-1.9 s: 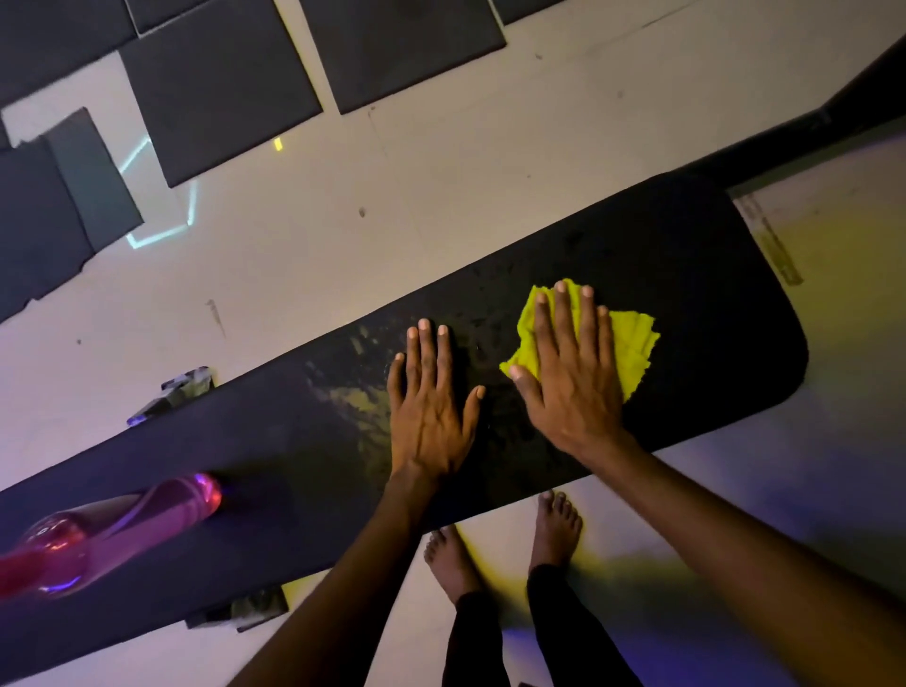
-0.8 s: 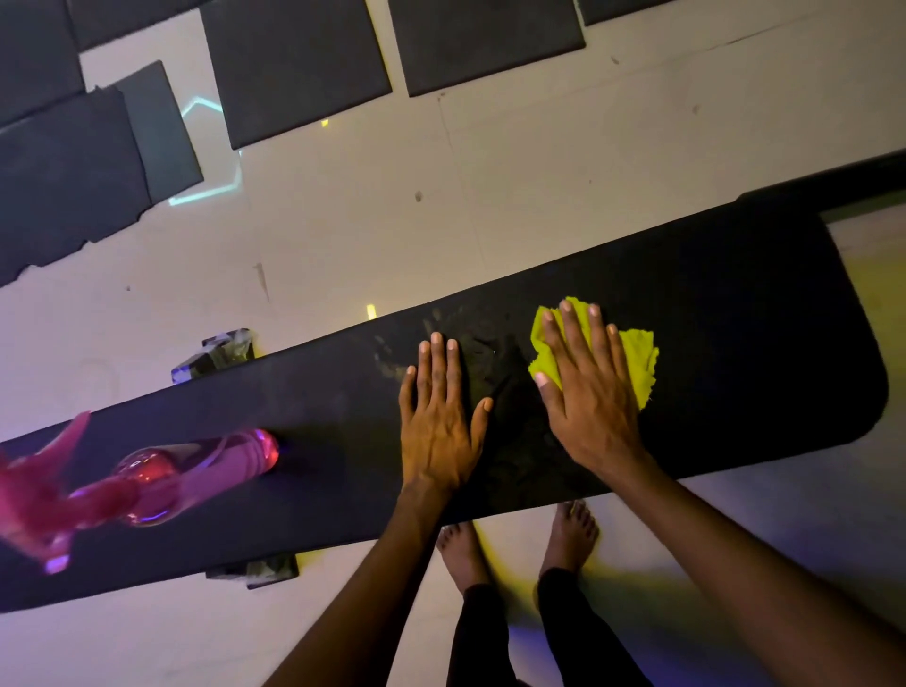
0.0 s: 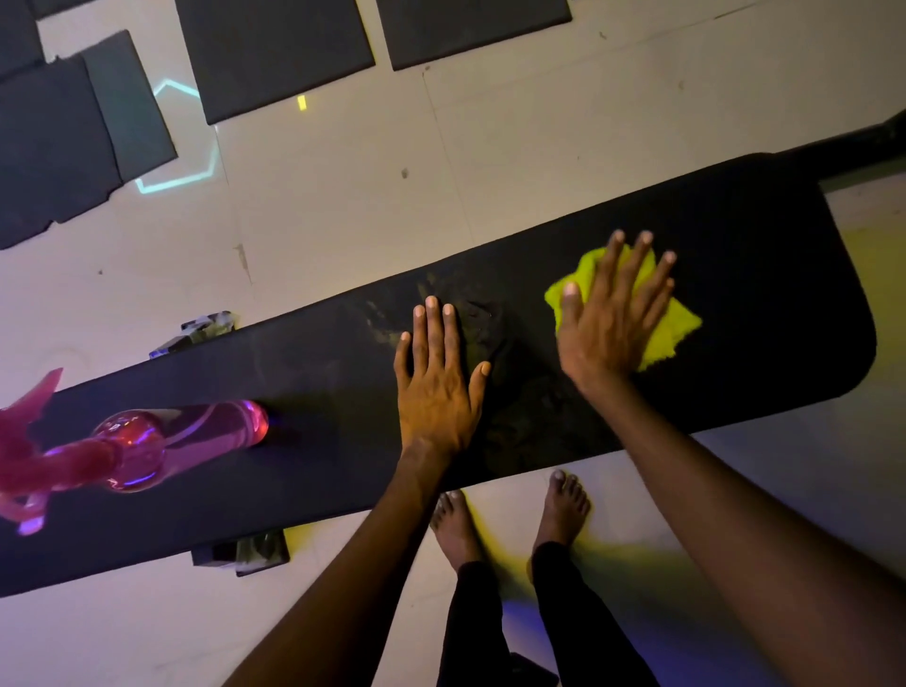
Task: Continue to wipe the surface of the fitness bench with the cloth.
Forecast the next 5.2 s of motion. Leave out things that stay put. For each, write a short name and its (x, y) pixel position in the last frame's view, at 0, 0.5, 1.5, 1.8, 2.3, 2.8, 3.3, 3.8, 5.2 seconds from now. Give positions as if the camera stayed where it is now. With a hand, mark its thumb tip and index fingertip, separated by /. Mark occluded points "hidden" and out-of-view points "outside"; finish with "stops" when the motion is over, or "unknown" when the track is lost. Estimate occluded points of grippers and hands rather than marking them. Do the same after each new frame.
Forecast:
yellow cleaning cloth: (623, 307) (667, 349) (730, 383) (676, 394) (611, 407) (555, 375) (554, 404) (552, 372) (479, 284)
left hand: (479, 359)/(440, 313) (479, 358)/(440, 311) (562, 381)/(529, 326) (563, 383)/(530, 327) (480, 389)/(438, 339) (442, 404)/(397, 357) (440, 406)/(398, 358) (440, 411)/(399, 360) (378, 376)/(340, 333)
right hand: (571, 285)/(622, 245) (626, 320)/(682, 290) (724, 350)/(789, 340) (641, 381)/(693, 347) (565, 396)/(605, 351) (505, 377)/(535, 324) (514, 397)/(549, 350) (511, 357)/(562, 316) (431, 286)/(461, 237)

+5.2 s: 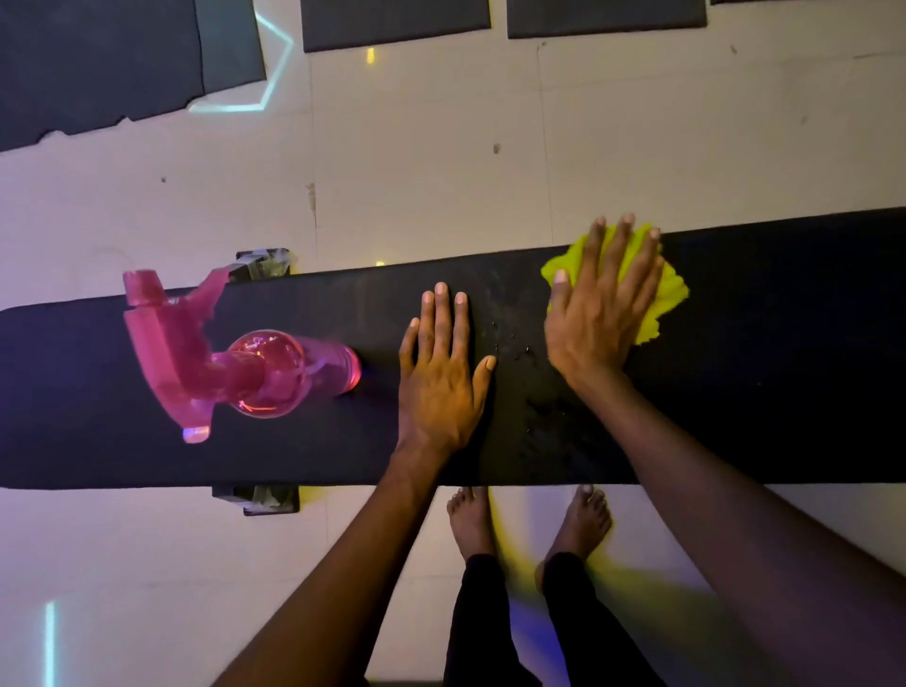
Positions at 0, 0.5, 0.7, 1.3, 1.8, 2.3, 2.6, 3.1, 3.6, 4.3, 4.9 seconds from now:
yellow cleaning cloth: (616, 280) (618, 345) (538, 299) (467, 306) (607, 384) (733, 434) (680, 439) (638, 454) (552, 425) (451, 403) (443, 420)
left hand: (486, 353)/(453, 299) (482, 368)/(452, 311) (458, 388)/(423, 333) (442, 426)/(405, 374) (484, 427)/(449, 372) (507, 435)/(465, 381) (537, 455)/(501, 397) (525, 461)/(495, 402) (464, 469)/(424, 416) (407, 494)/(351, 442) (409, 490)/(349, 443)
right hand: (564, 271)/(607, 226) (574, 329)/(615, 282) (487, 311)/(508, 253) (427, 332)/(425, 273) (560, 379)/(597, 328) (696, 417)/(737, 373) (647, 467)/(661, 406) (582, 468)/(605, 410) (504, 444)/(520, 384) (429, 441)/(410, 383) (420, 460)/(395, 400)

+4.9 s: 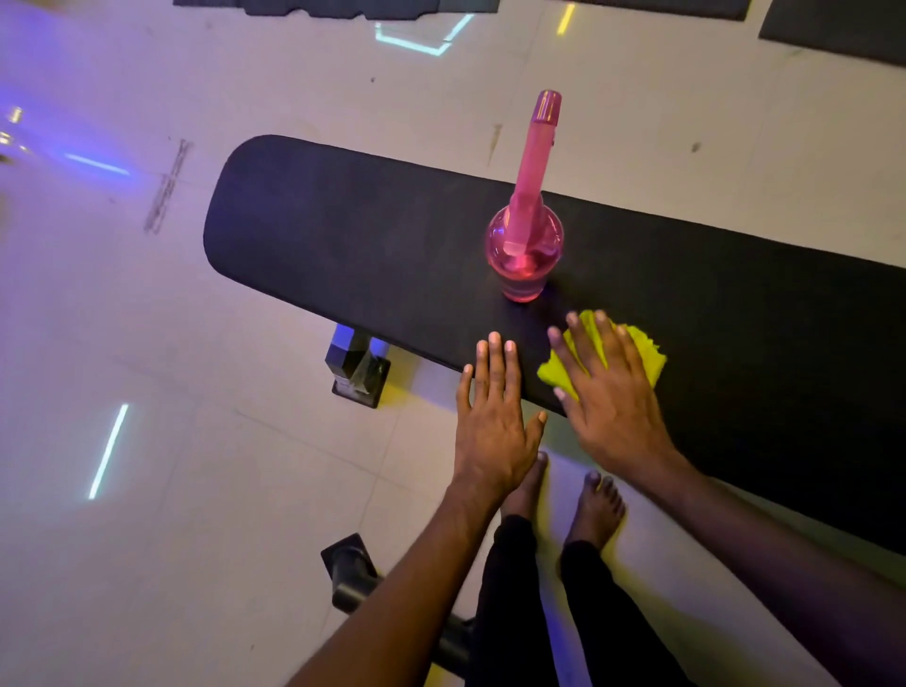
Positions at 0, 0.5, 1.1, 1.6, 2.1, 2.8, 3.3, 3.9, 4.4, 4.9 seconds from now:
yellow cleaning cloth: (603, 358) (599, 307) (605, 291) (627, 356) (571, 353) (521, 358) (657, 380) (704, 386) (709, 381) (712, 363)
left hand: (541, 408)/(507, 345) (536, 411)/(505, 347) (534, 411)/(505, 348) (509, 399)/(480, 342) (467, 360)/(441, 309) (456, 374)/(430, 314) (574, 376)/(582, 346) (668, 366)/(670, 366) (667, 331)/(689, 319) (540, 338)/(540, 326)
right hand: (564, 385)/(564, 324) (555, 329)/(569, 272) (557, 310)/(569, 256) (579, 361)/(611, 311) (537, 373)/(569, 322) (494, 384)/(502, 328) (654, 369)/(668, 327) (697, 404)/(736, 357) (711, 389)/(696, 374) (720, 358)/(719, 341)

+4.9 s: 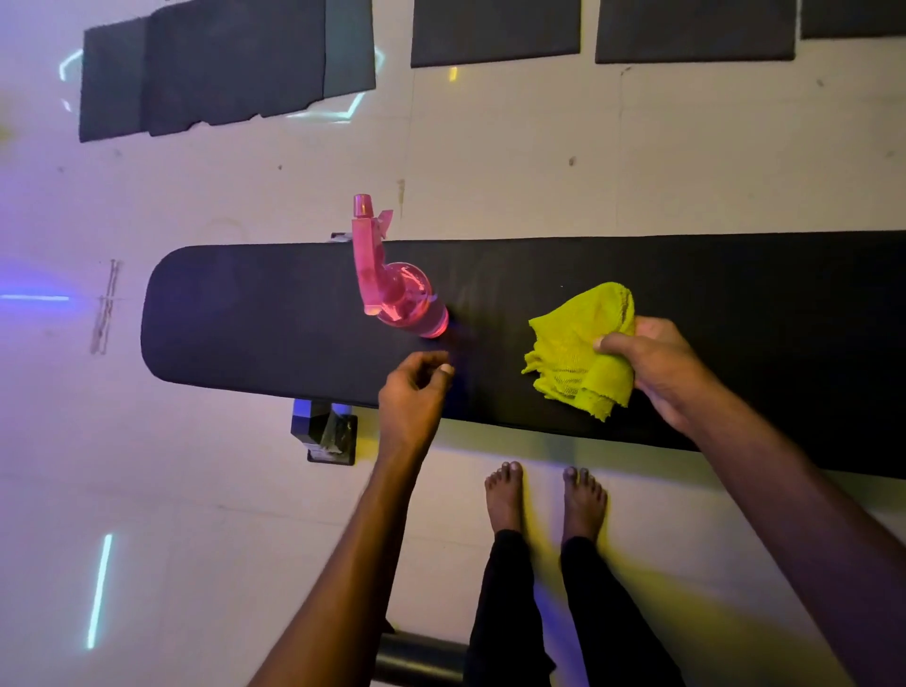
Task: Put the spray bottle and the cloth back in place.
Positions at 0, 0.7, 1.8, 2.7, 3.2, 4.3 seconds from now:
yellow cleaning cloth: (583, 350) (517, 322) hidden hidden hidden outside
pink spray bottle: (396, 288) (396, 274) hidden hidden hidden outside
left hand: (444, 366)/(445, 355) (410, 264)/(376, 209) unknown
right hand: (589, 345)/(582, 331) (514, 312)/(509, 301) unknown

